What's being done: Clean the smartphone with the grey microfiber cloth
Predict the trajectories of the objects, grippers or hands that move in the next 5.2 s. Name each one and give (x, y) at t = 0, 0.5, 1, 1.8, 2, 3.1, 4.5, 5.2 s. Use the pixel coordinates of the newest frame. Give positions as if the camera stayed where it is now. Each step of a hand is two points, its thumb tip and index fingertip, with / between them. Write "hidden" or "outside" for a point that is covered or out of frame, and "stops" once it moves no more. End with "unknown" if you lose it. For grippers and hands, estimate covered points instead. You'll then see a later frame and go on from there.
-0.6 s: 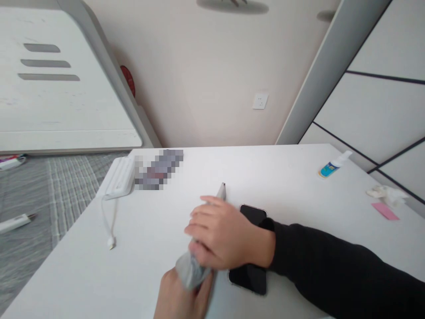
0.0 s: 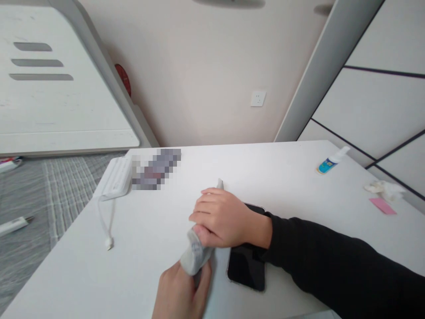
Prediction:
grey microfiber cloth: (196, 253) (207, 225) (190, 274) (193, 268) (213, 219) (193, 275) (210, 206) (207, 230)
white-backed smartphone: (198, 276) (200, 251) (220, 191) (222, 188) (205, 247) (222, 191) (213, 251) (212, 258)
left hand: (204, 257)/(203, 279) (206, 255)/(208, 267) (205, 261)/(207, 279) (207, 257)/(208, 279) (206, 255)/(211, 241) (206, 258)/(205, 282) (209, 265)/(211, 232) (216, 259)/(188, 218)
right hand: (189, 237)/(198, 233) (202, 208)/(203, 210) (182, 260)/(193, 243) (192, 238)/(202, 231) (205, 205)/(206, 209) (187, 249)/(198, 239) (208, 217)/(201, 195) (204, 230)/(200, 201)

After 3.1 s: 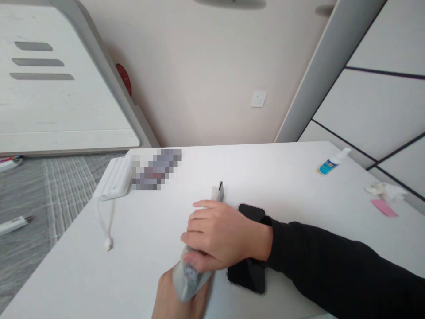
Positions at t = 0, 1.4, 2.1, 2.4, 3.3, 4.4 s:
grey microfiber cloth: (189, 279) (208, 208) (205, 232) (197, 238) (211, 205) (213, 206)
white-backed smartphone: (220, 192) (211, 254) (209, 261) (218, 201) (201, 246) (204, 244)
left hand: (203, 261)/(202, 285) (206, 268)/(208, 235) (213, 262)/(184, 221) (211, 261)/(182, 221) (209, 258)/(176, 220) (209, 257)/(178, 220)
right hand: (183, 253)/(195, 241) (205, 219)/(199, 196) (201, 232)/(197, 202) (196, 245)/(191, 212) (198, 272)/(209, 207) (198, 294)/(208, 206)

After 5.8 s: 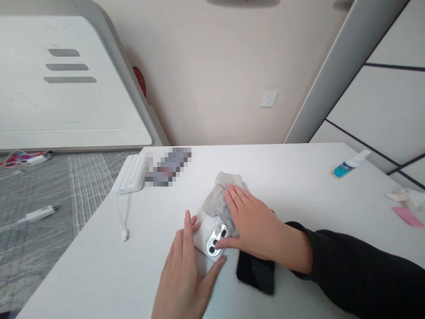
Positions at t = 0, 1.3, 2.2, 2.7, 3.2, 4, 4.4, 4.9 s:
grey microfiber cloth: (222, 198) (220, 205) (221, 202) (218, 199) (204, 226) (200, 226) (207, 222) (217, 208)
white-backed smartphone: (214, 235) (214, 238) (212, 244) (203, 236) (221, 203) (224, 198) (197, 245) (201, 239)
left hand: (218, 254)/(188, 216) (224, 258)/(201, 221) (217, 260)/(203, 228) (212, 252)/(189, 217) (204, 251)/(184, 218) (208, 252)/(184, 218) stops
right hand: (210, 268)/(224, 200) (215, 216)/(213, 193) (211, 230)/(207, 204) (205, 261)/(212, 208) (199, 318)/(191, 230) (203, 314)/(196, 227) (204, 293)/(202, 214) (201, 276)/(214, 204)

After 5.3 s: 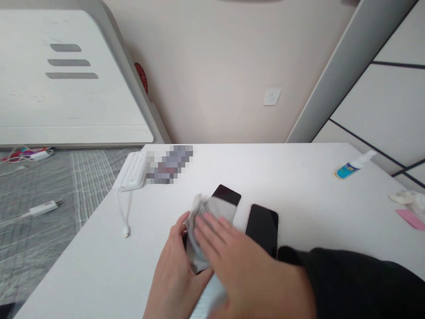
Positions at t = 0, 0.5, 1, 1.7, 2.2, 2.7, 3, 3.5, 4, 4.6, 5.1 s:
grey microfiber cloth: (206, 223) (202, 227) (205, 203) (238, 162) (255, 169) (286, 189) (299, 188) (219, 203) (198, 237) (211, 222) (208, 216)
white-backed smartphone: (225, 198) (226, 193) (203, 237) (234, 174) (256, 181) (271, 194) stops
lilac smartphone with rounded corners: (262, 230) (262, 230) (262, 230) (262, 230) (220, 234) (206, 227) (206, 227) (203, 242) (217, 212) (200, 260) (204, 261)
clear phone case: hidden hidden hidden (260, 247) (220, 234) (206, 227) (206, 227) (202, 244) hidden hidden hidden
left hand: (209, 247)/(188, 213) (209, 247)/(187, 214) (208, 248)/(185, 215) (244, 281)/(251, 250) (224, 275)/(223, 246) (212, 259)/(206, 236) (211, 259)/(205, 235) (214, 265)/(183, 230) (208, 263)/(182, 229) (207, 262)/(183, 227) (211, 263)/(186, 227)
right hand: (197, 286)/(198, 216) (195, 293)/(197, 217) (209, 223)/(201, 196) (237, 160)/(245, 172) (256, 173)/(264, 175) (278, 182)/(290, 187) (293, 174)/(306, 177) (210, 248)/(221, 230) (204, 287)/(193, 248) (202, 288)/(204, 230) (203, 278)/(211, 222)

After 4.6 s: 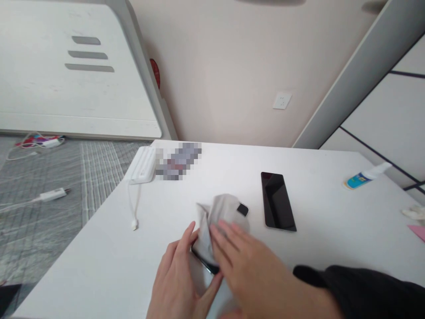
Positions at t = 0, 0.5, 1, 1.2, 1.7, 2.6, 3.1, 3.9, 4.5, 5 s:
grey microfiber cloth: (219, 222) (217, 215) (231, 218) (217, 222) (225, 216) (213, 227) (233, 220) (216, 232) (225, 235) (213, 229)
lilac smartphone with rounded corners: (207, 259) (214, 260) (215, 250) (215, 259) (219, 254) (223, 266) (218, 252) (242, 211) (237, 207) (242, 209)
right hand: (208, 286)/(211, 229) (209, 277)/(218, 221) (213, 278)/(225, 224) (209, 280)/(219, 226) (210, 278)/(219, 217) (209, 289)/(216, 228) (211, 295)/(228, 225) (204, 296)/(209, 238) (205, 302)/(218, 239) (200, 297)/(204, 239)

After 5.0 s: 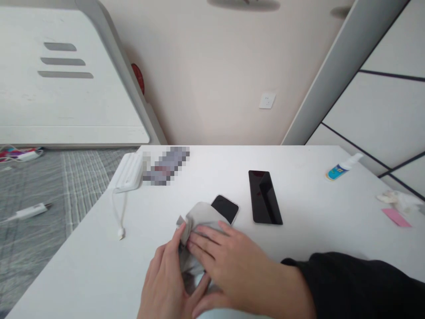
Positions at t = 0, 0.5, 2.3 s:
grey microfiber cloth: (199, 232) (228, 197) (232, 202)
lilac smartphone with rounded corners: (224, 210) (191, 254) (174, 280)
clear phone case: hidden (195, 254) (207, 239)
left hand: (203, 263)/(184, 227) (169, 287)/(171, 239) unknown
right hand: (190, 302)/(193, 243) (229, 199)/(237, 199) (217, 252)/(198, 252)

